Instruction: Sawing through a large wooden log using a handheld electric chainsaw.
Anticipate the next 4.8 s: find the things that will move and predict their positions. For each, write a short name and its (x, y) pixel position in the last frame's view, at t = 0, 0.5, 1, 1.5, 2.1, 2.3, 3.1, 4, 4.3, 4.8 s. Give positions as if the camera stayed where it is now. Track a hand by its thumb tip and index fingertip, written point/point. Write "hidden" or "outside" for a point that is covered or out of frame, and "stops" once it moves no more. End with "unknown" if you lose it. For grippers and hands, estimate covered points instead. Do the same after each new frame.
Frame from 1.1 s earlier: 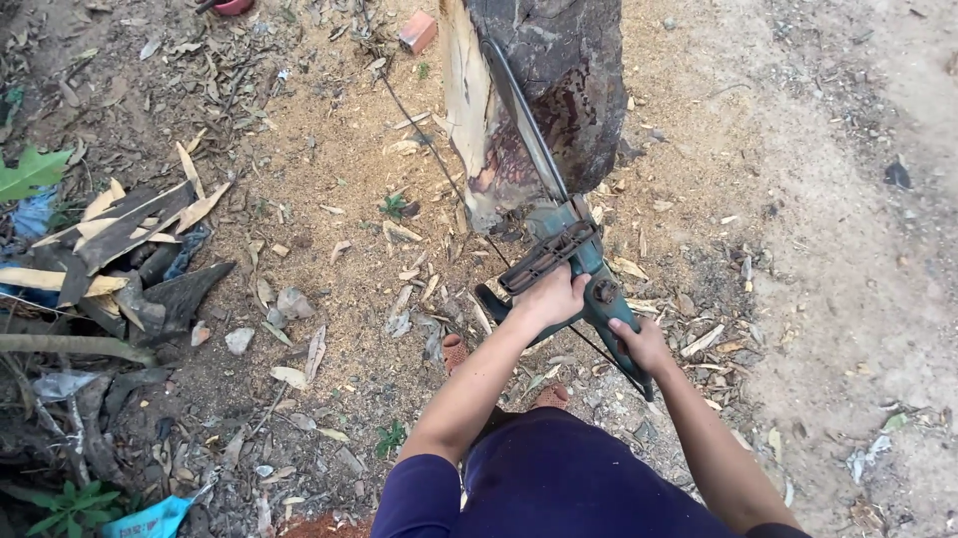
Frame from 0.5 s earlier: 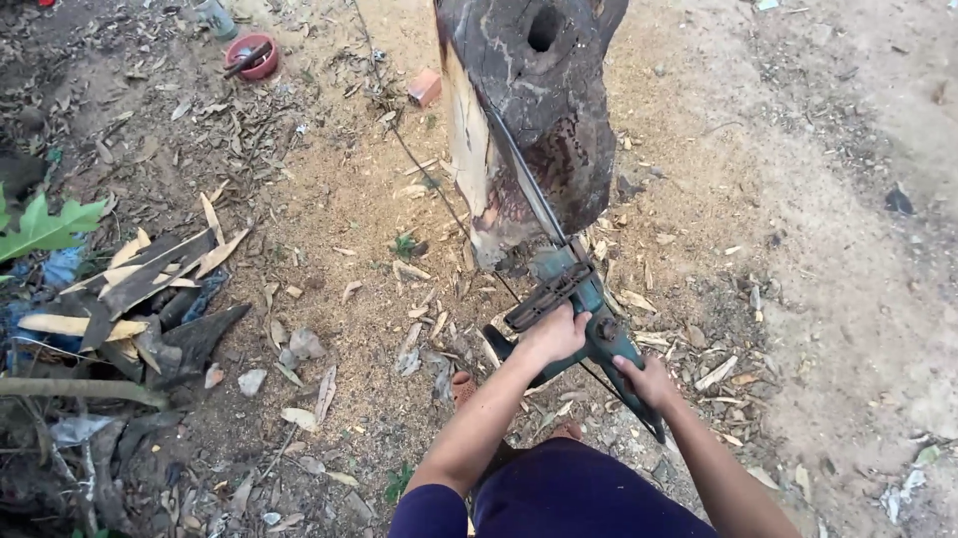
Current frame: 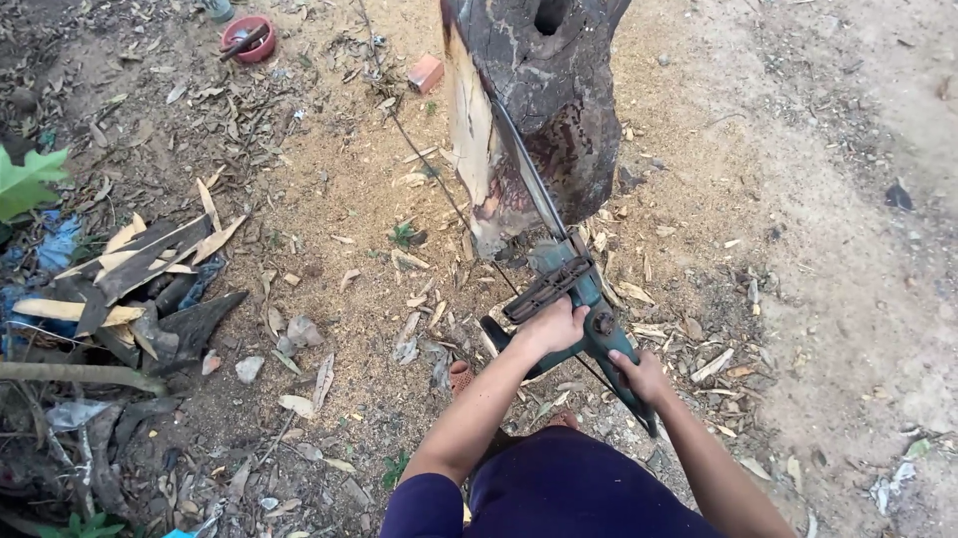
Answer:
right hand: (609, 353)/(613, 373) (610, 360)/(614, 382) (619, 358)/(625, 382) (613, 346)/(620, 366) (608, 353)/(613, 371) (609, 354)/(613, 374) (611, 358)/(616, 382) (606, 350)/(618, 350) (606, 347)/(610, 344) (607, 343)/(614, 357)

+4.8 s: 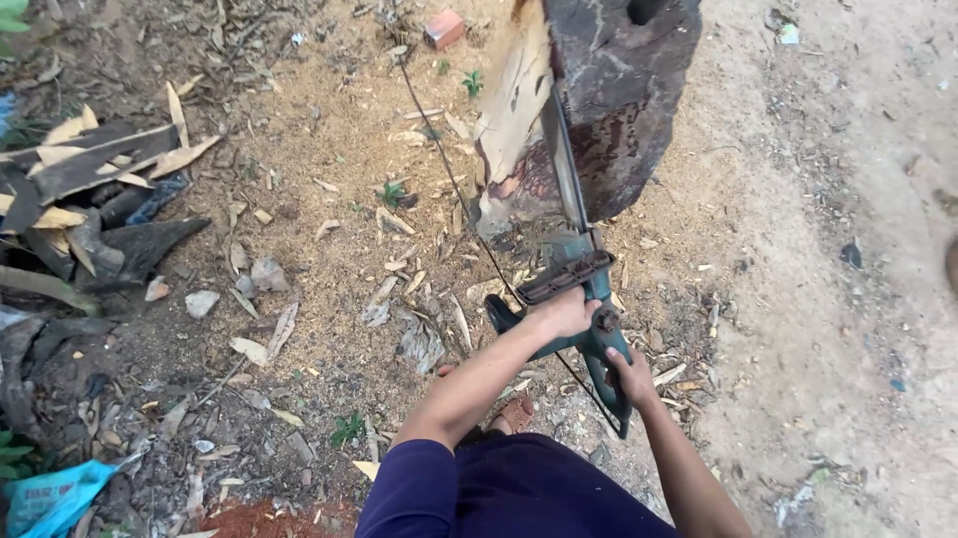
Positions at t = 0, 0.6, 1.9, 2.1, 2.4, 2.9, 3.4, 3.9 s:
green electric chainsaw: (582, 269) (575, 280) (569, 278) (568, 281) (571, 271) (572, 273) (568, 278) (568, 286)
left hand: (603, 306)/(580, 314) (591, 318)/(571, 325) stops
right hand: (604, 346)/(605, 360) (588, 355)/(589, 360) (588, 344)/(584, 355) (585, 347)/(584, 361) (589, 336)/(588, 351) (590, 339)/(589, 351) (589, 345)/(588, 356) (591, 355)/(589, 363)

